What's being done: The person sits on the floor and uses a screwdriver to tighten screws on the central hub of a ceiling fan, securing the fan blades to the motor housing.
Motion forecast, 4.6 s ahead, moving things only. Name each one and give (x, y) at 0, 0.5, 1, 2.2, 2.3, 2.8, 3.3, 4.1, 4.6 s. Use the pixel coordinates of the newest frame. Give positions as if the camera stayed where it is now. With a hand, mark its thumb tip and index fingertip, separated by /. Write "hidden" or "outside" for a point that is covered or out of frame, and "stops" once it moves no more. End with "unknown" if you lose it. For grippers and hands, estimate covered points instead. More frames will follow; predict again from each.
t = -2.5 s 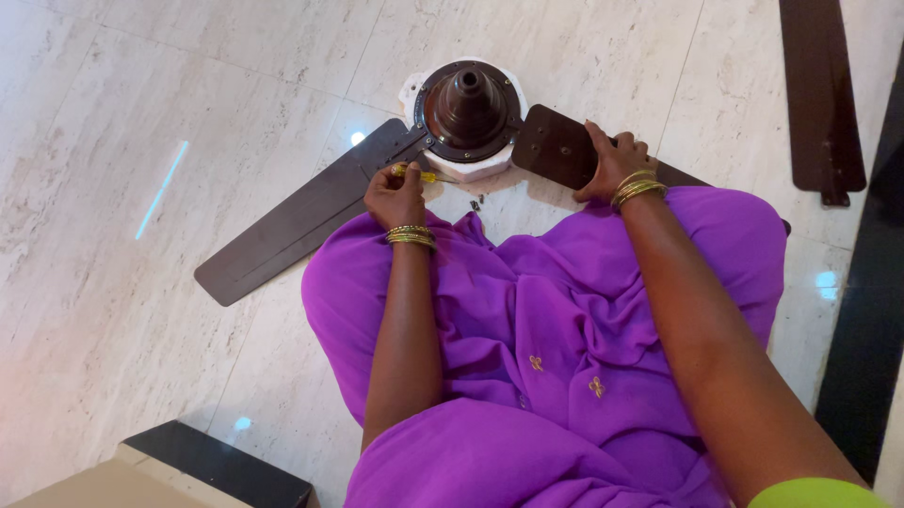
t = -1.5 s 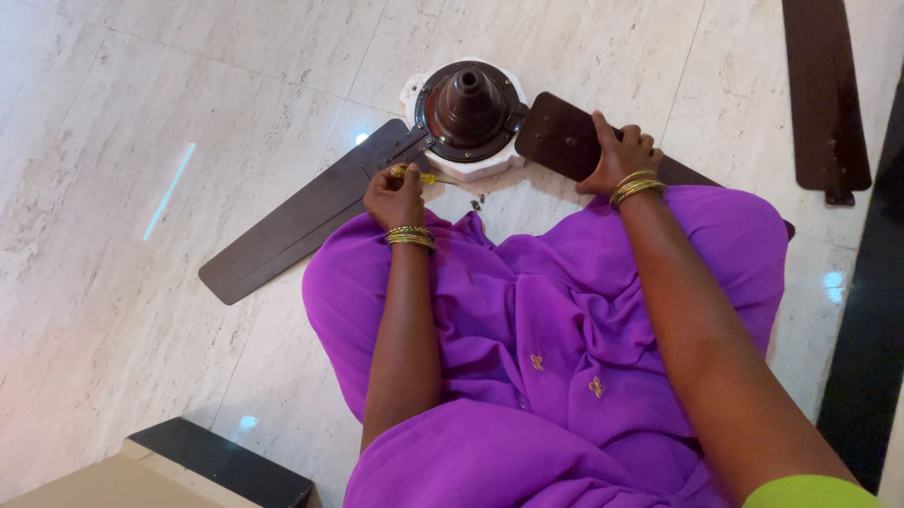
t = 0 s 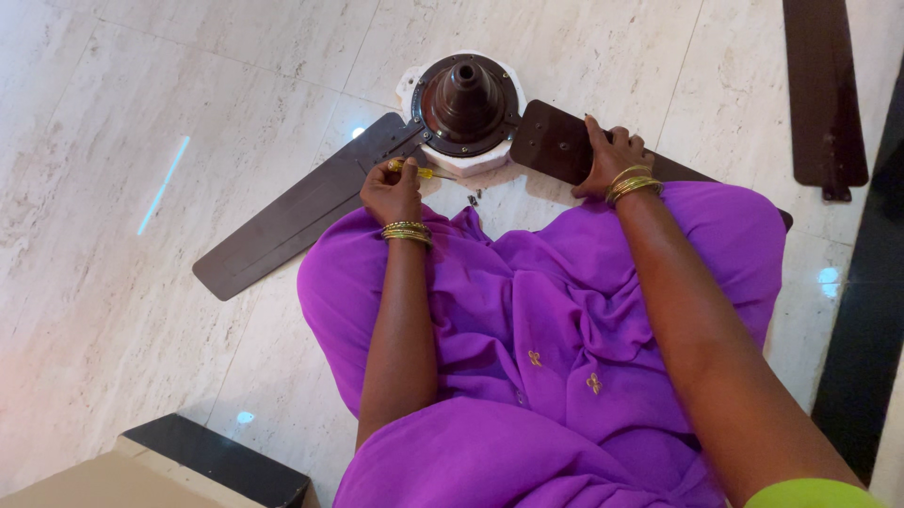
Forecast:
dark brown fan blade: (579, 150) (579, 150) (583, 151) (622, 160) stops
small metal screw: (479, 193) (479, 193) (479, 193) hidden hidden (487, 191) (489, 190) (500, 189) (522, 111)
right hand: (576, 200)/(588, 117) (574, 200)/(587, 118) (576, 201)/(590, 117) (496, 200)/(476, 183) (495, 199)/(475, 185) (491, 198)/(492, 197) (492, 201)/(491, 197) (507, 200)/(507, 198) (529, 112)/(528, 106)

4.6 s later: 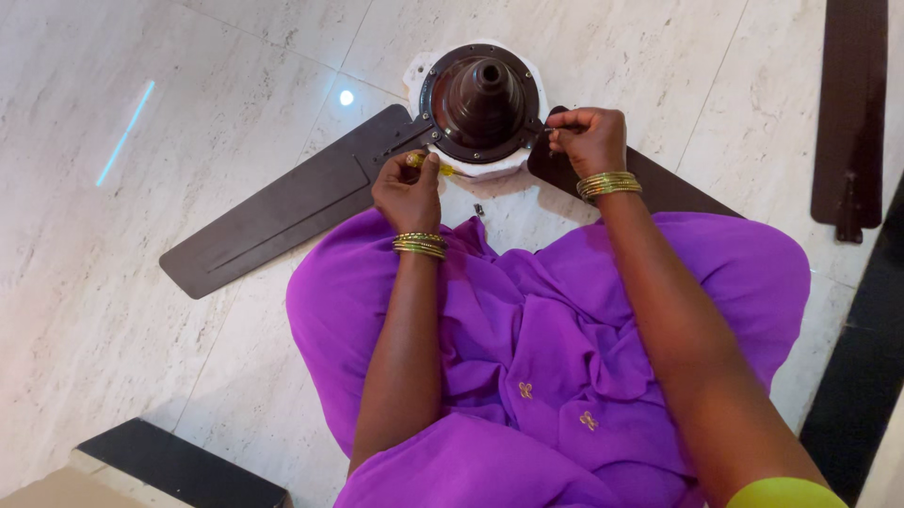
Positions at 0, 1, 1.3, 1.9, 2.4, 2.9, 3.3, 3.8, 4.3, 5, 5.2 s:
small metal screw: (548, 130) (539, 121) (535, 120) hidden hidden (530, 124) (529, 125) hidden hidden hidden (539, 131)
right hand: (552, 128)/(551, 121) (536, 122)/(533, 109) (532, 122)/(533, 101) (529, 125)/(527, 105) (528, 125)/(528, 111) (531, 131)/(530, 114) (529, 132)/(529, 118) (528, 128)/(528, 123) (528, 126)/(532, 124) (526, 141)/(531, 131) (503, 200)/(504, 195)

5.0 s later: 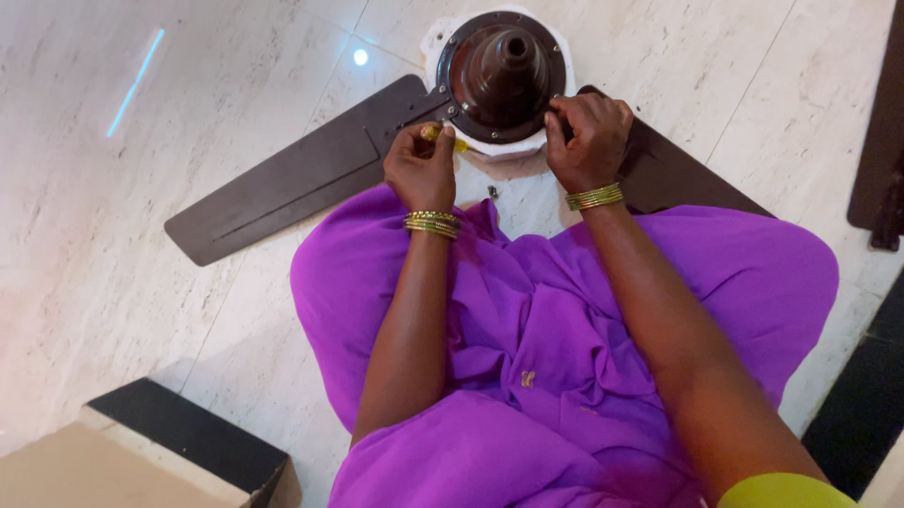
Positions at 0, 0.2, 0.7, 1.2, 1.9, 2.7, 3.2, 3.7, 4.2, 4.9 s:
small metal screw: (493, 190) (493, 190) (499, 196) (505, 201) (515, 178) (549, 123) hidden hidden hidden (543, 121)
left hand: (447, 126)/(438, 128) (444, 130)/(432, 131) (437, 144)/(427, 147) (439, 140)/(430, 143) (459, 130)/(448, 132) stops
right hand: (547, 115)/(554, 103) (517, 178)/(519, 174) (494, 210)/(495, 203) (510, 199)/(508, 191) (520, 181)/(523, 173) (549, 123)/(554, 118) (545, 125)/(548, 121) (546, 128)/(545, 112) (542, 128)/(549, 125) (542, 127)/(552, 122)

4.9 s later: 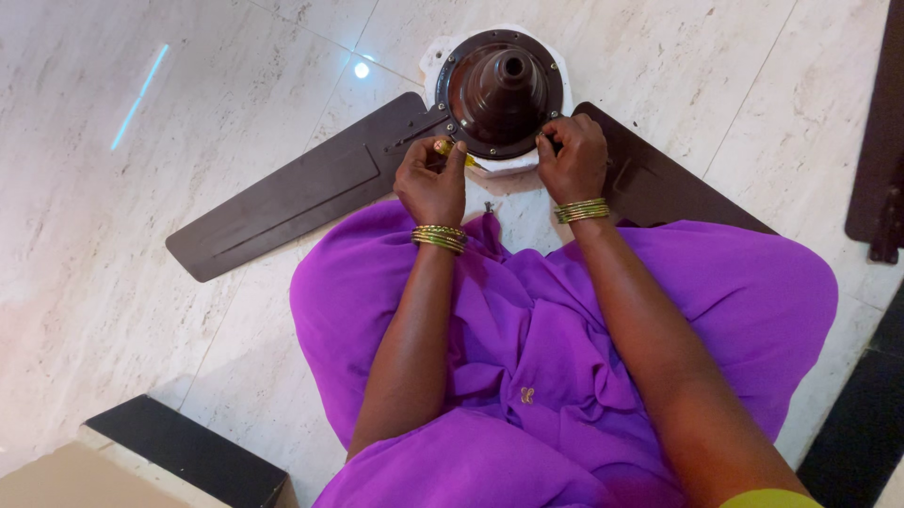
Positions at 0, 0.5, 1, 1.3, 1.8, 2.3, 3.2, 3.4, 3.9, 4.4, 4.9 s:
yellow-handled screwdriver: (466, 157) (466, 158) (467, 158) (462, 160) (461, 172) (463, 172) (469, 171) (471, 172) (475, 173) (477, 163) (488, 156)
dark brown fan blade: (664, 188) (664, 188) (664, 188) (664, 188) (624, 163) (623, 163) (622, 167) (626, 166) (629, 165) (671, 198) (671, 198)
small metal screw: (540, 134) (535, 138) hidden hidden hidden hidden hidden hidden hidden (630, 164) (603, 141)
left hand: (460, 143)/(448, 144) (459, 144)/(447, 145) (460, 145)/(447, 147) (457, 145)/(444, 146) (454, 155)/(443, 157) (456, 155)/(442, 157) (465, 154)/(450, 157) (466, 154)/(452, 159) (468, 158)/(456, 160) (471, 146)/(460, 149) (483, 140)/(470, 143)
right hand: (539, 140)/(548, 135) (538, 143)/(548, 129) (538, 141)/(538, 130) (620, 118)/(620, 112) (585, 209)/(657, 127) (587, 212)/(650, 139) (585, 213)/(650, 144) (586, 214)/(653, 143) (584, 209)/(657, 122) (634, 169)/(635, 132) (603, 139)/(603, 118)

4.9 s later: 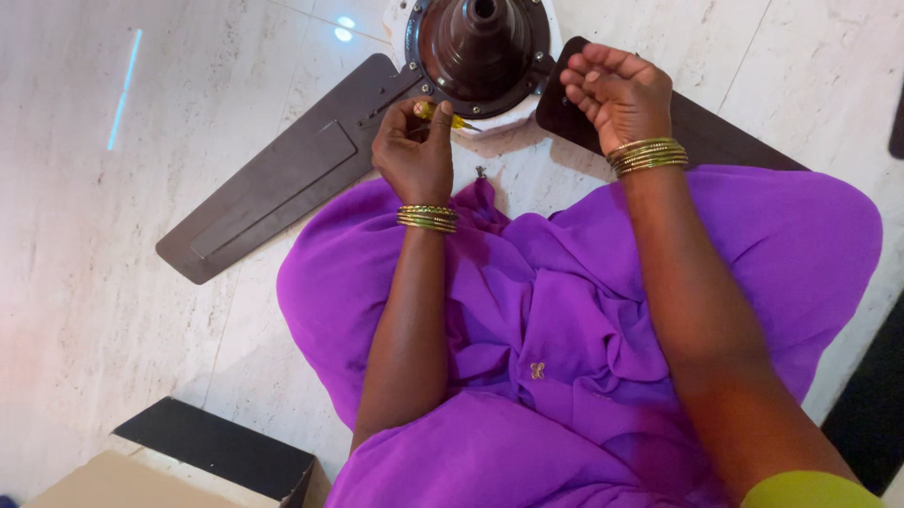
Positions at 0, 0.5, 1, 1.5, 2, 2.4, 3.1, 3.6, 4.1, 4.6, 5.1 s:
small metal screw: (588, 79) (562, 73) (561, 82) (560, 90) (554, 79) (534, 89) stops
right hand: (588, 76)/(585, 50) (567, 63)/(564, 63) (661, 27)/(654, 40) (564, 96)/(566, 76) (559, 78)/(562, 75) (541, 86)/(544, 79) (532, 87)/(538, 87) (529, 92)/(530, 84) (536, 91)/(533, 81) (528, 89)/(533, 82) (526, 92)/(537, 91)

